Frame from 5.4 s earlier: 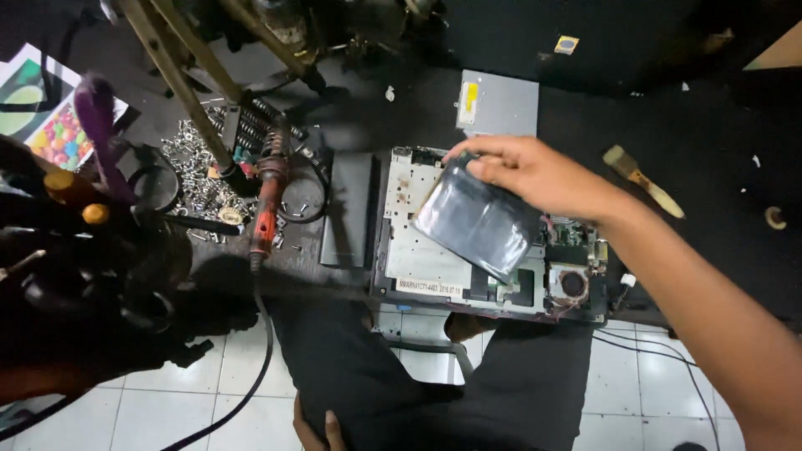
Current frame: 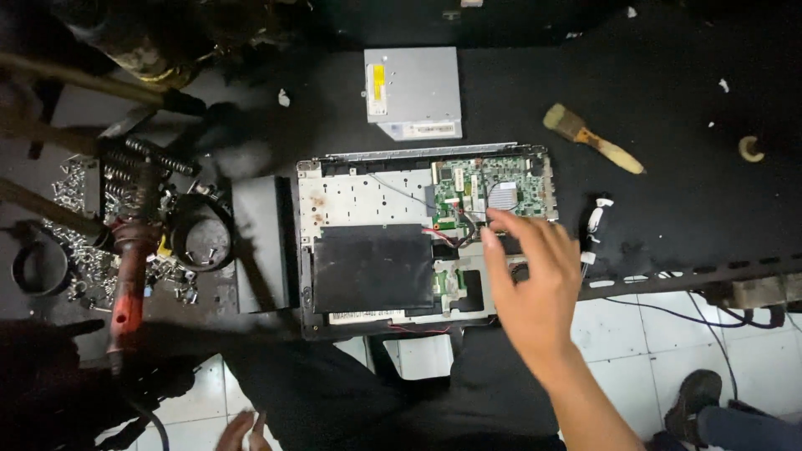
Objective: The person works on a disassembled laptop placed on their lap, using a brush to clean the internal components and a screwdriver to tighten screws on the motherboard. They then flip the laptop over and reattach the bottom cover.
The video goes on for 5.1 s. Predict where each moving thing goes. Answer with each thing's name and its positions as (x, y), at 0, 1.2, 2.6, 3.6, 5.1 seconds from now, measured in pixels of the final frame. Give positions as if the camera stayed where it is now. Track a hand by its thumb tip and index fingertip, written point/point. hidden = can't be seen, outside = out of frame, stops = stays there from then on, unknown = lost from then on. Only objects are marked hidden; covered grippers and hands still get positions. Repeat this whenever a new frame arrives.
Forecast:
left hand: (267, 422)/(263, 401) (433, 215)/(434, 205) stops
right hand: (483, 236)/(483, 218) (456, 226)/(458, 228) stops

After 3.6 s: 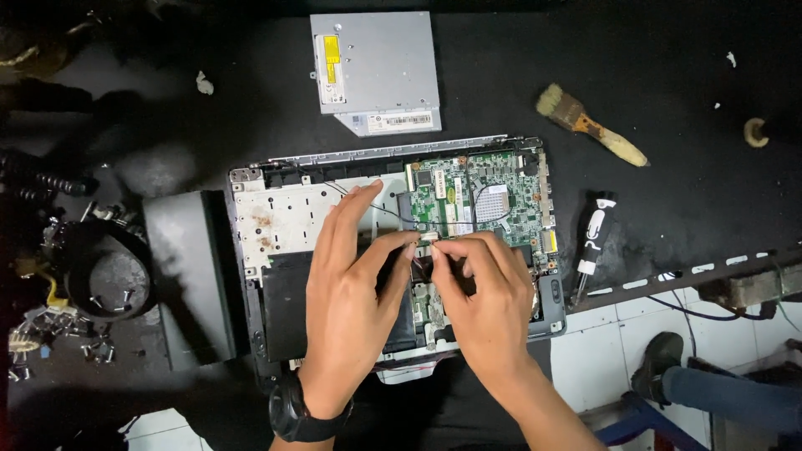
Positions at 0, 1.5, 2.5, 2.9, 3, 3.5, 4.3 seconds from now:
right hand: (439, 253)/(440, 253) (438, 256)/(441, 256) (438, 251)/(439, 250) (441, 255)/(443, 251) (452, 255)/(448, 246) (471, 249)/(460, 243) (455, 247)/(453, 246)

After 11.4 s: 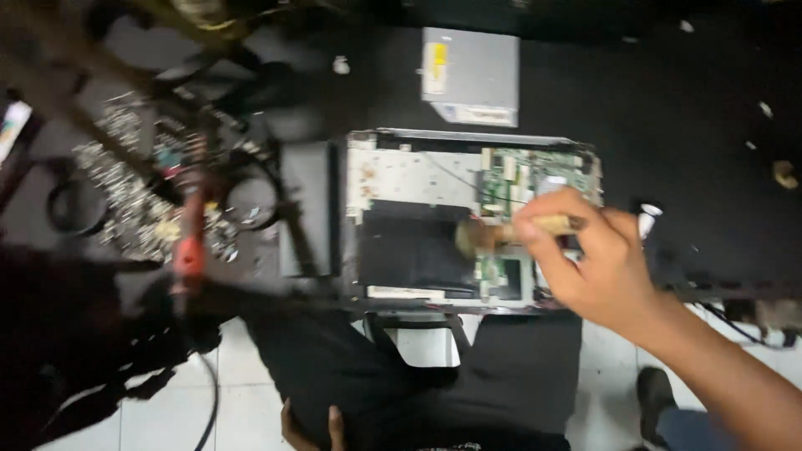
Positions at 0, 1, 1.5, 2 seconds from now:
wooden-handled brush: (520, 232) (382, 183) (446, 195) (448, 268)
right hand: (526, 224)/(525, 221) (380, 181)/(383, 182) (427, 206)/(430, 216) (456, 274)/(446, 266)

